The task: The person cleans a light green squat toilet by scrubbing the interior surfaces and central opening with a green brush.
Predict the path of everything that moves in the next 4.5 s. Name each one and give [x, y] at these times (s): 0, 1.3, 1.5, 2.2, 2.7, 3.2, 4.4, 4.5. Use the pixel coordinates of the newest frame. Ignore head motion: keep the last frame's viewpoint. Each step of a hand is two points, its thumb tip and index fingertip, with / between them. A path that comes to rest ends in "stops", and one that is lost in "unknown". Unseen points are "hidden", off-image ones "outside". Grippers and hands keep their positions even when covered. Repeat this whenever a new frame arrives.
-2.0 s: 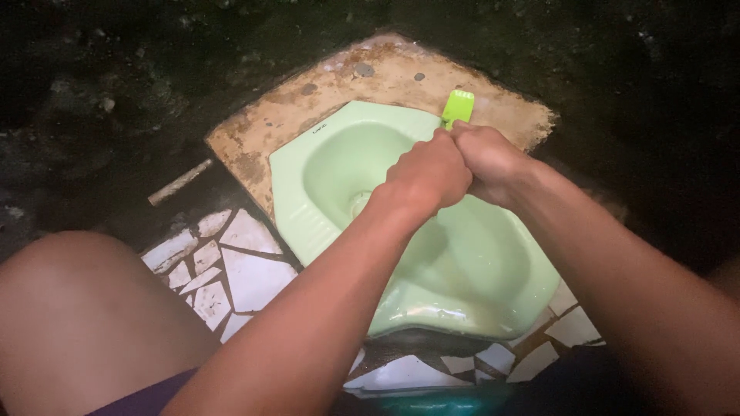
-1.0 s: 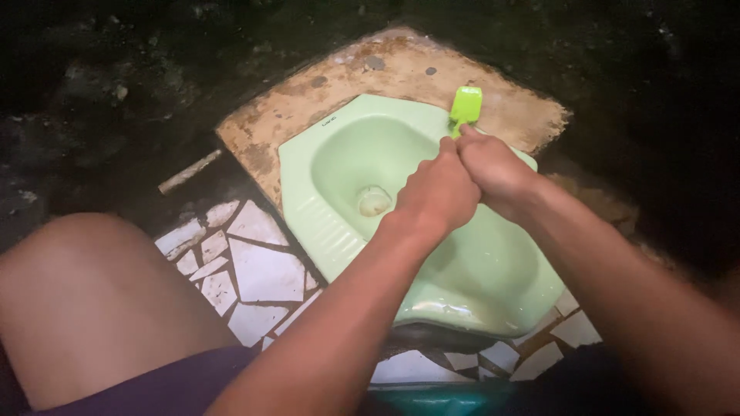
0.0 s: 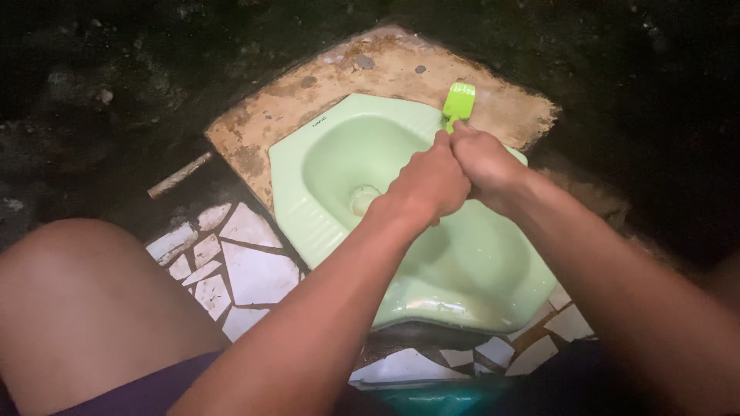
green toilet brush: [453, 120] [454, 143] [455, 156] [458, 131] [454, 152] [459, 128] [455, 149] [455, 156]
left hand: [455, 180]/[444, 145] [464, 221]/[437, 163] [458, 247]/[433, 182] [465, 192]/[447, 152] [457, 227]/[437, 173] [463, 192]/[445, 153] [459, 222]/[437, 165] [457, 241]/[432, 180]
right hand: [451, 130]/[433, 143] [457, 166]/[455, 149] [459, 187]/[461, 169] [457, 146]/[438, 146] [456, 175]/[456, 160] [455, 151]/[451, 133] [453, 178]/[455, 155] [451, 185]/[452, 167]

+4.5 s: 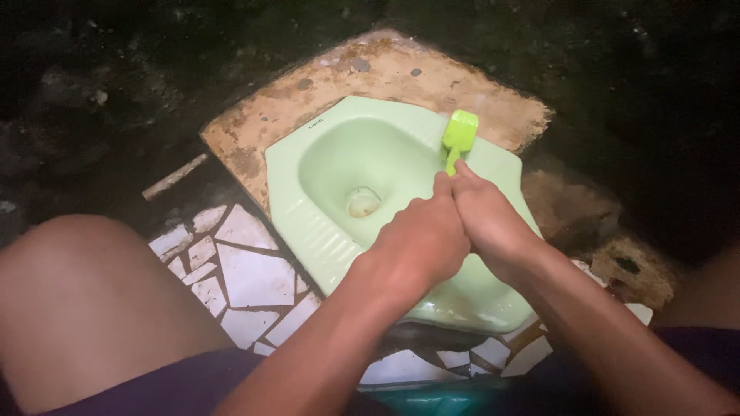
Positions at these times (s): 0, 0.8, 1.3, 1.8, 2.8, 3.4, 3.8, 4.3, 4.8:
green toilet brush: [454, 155] [457, 135] [454, 148] [432, 153] [433, 172] [429, 219] [434, 212] [386, 211] [356, 211]
left hand: [457, 239]/[432, 179] [462, 196]/[446, 158] [459, 219]/[436, 166] [461, 218]/[431, 184] [460, 241]/[416, 201] [495, 314]/[468, 321] [473, 313]/[418, 234] [371, 230]/[391, 202] [334, 223]/[346, 216]
right hand: [451, 184]/[452, 166] [448, 158]/[452, 140] [448, 166]/[453, 148] [430, 179]/[416, 188] [425, 196]/[419, 215] [430, 231]/[434, 245] [433, 232]/[431, 253] [399, 198]/[393, 213] [371, 217]/[362, 209]

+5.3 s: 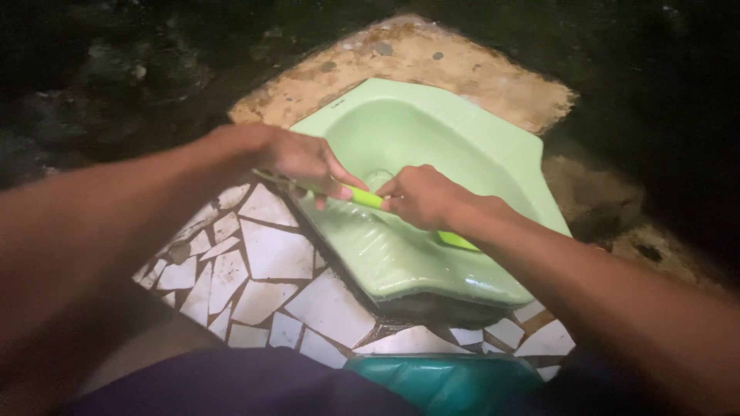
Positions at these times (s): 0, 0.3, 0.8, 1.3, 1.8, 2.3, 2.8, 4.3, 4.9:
green toilet brush: [370, 200] [348, 187] [392, 203] [404, 203] [390, 201] [410, 199] [332, 212] [419, 178] [433, 168]
left hand: [347, 199]/[359, 194] [333, 190]/[345, 186] [345, 192]/[349, 187] [355, 193]/[362, 188] [334, 186]/[339, 184] [364, 193]/[369, 195] [363, 198]/[366, 200] [413, 198]/[422, 204] [416, 228]/[411, 236]
right hand: [387, 207]/[377, 199] [363, 213]/[356, 182] [336, 236]/[354, 181] [346, 233]/[367, 182] [338, 226]/[345, 169] [364, 236]/[377, 180] [357, 238]/[374, 199] [407, 228]/[401, 203] [411, 238]/[410, 228]

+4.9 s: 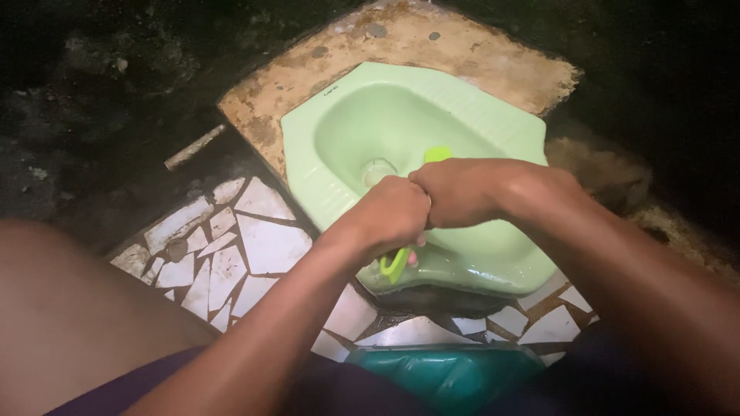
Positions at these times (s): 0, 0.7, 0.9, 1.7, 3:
green toilet brush: [435, 158] [430, 230] [442, 242] [432, 160] [464, 161]
left hand: [418, 221]/[413, 229] [433, 176]/[444, 194] [440, 193]/[454, 204] [461, 181]/[475, 186] [479, 180]/[509, 190]
right hand: [413, 232]/[412, 222] [419, 159]/[417, 198] [417, 161]/[418, 213] [431, 172]/[415, 201] [467, 181]/[475, 235]

